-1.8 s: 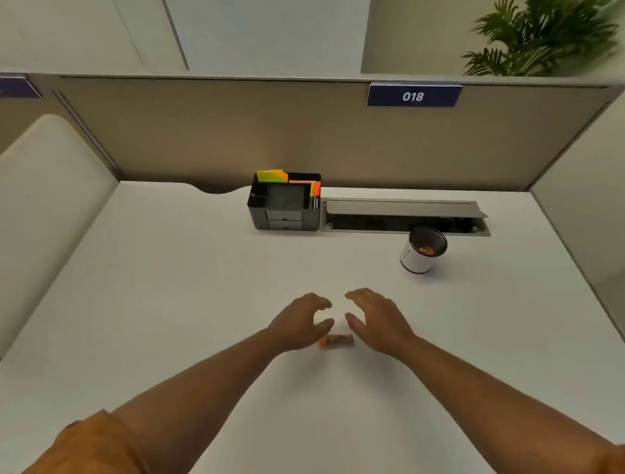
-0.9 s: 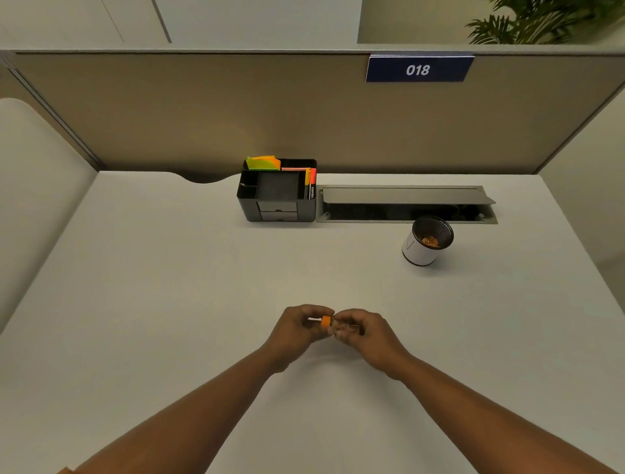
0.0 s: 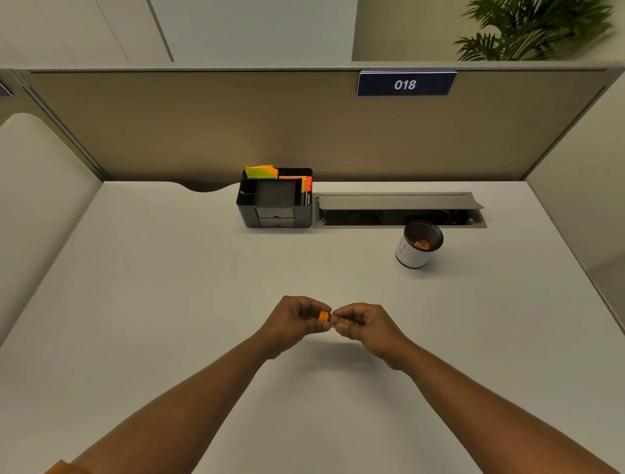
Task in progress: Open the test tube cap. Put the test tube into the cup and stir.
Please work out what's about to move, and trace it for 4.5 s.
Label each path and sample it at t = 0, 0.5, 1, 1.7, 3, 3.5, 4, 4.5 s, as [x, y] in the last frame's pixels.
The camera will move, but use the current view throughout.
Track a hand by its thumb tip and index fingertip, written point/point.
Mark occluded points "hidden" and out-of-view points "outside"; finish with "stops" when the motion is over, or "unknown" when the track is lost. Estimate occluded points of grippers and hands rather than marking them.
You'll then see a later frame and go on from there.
clear test tube: [343, 321] [341, 316] [360, 295] [437, 239] [434, 230] [429, 229] [426, 222] [431, 224]
orange test tube cap: [324, 317] [321, 306] [323, 303] [344, 278] [340, 276] stops
left hand: [328, 328]/[330, 312] [327, 317]/[328, 302] [329, 307]/[326, 301] [348, 280]/[343, 278] [346, 276]/[340, 278] [346, 275]/[340, 277] [345, 275]/[340, 277] [341, 276]/[337, 277]
right hand: [336, 328]/[333, 316] [343, 329]/[337, 313] [356, 309]/[354, 294] [432, 245]/[439, 238] [431, 235]/[440, 227] [428, 229]/[432, 225] [429, 222]/[435, 212] [436, 226]/[448, 213]

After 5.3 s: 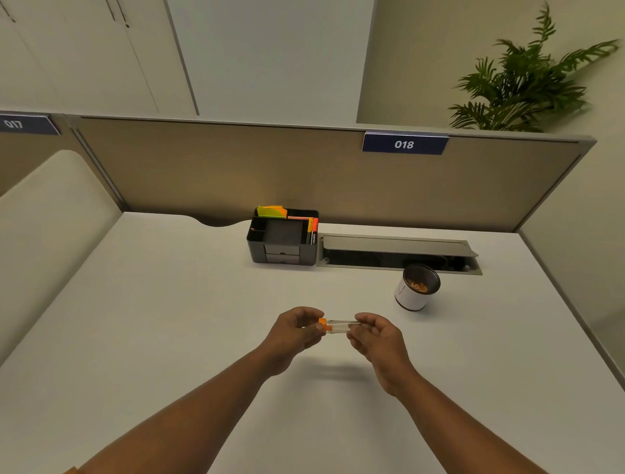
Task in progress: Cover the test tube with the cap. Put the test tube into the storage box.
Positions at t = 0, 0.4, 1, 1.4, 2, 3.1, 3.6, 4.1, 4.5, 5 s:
clear test tube: [341, 326] [337, 327] [337, 329] [338, 330] [340, 331] [337, 332] [338, 332] [325, 313] [296, 250] [284, 235]
orange test tube cap: [323, 324] [319, 324] [320, 325] [321, 327] [323, 328] [322, 328] [323, 328] [311, 309] [282, 246] [272, 233]
left hand: [323, 327]/[323, 318] [317, 328]/[318, 319] [318, 329]/[319, 320] [319, 328]/[320, 322] [321, 331]/[322, 323] [318, 330]/[321, 323] [321, 332]/[322, 325] [298, 321]/[300, 320] [281, 315]/[286, 317] [276, 301]/[286, 289]
right hand: [353, 329]/[355, 319] [350, 330]/[350, 323] [351, 329]/[349, 328] [348, 339]/[350, 326] [350, 335]/[350, 328] [348, 337]/[347, 332] [347, 336]/[347, 331] [331, 320]/[335, 313] [304, 259]/[301, 252] [294, 240]/[290, 239]

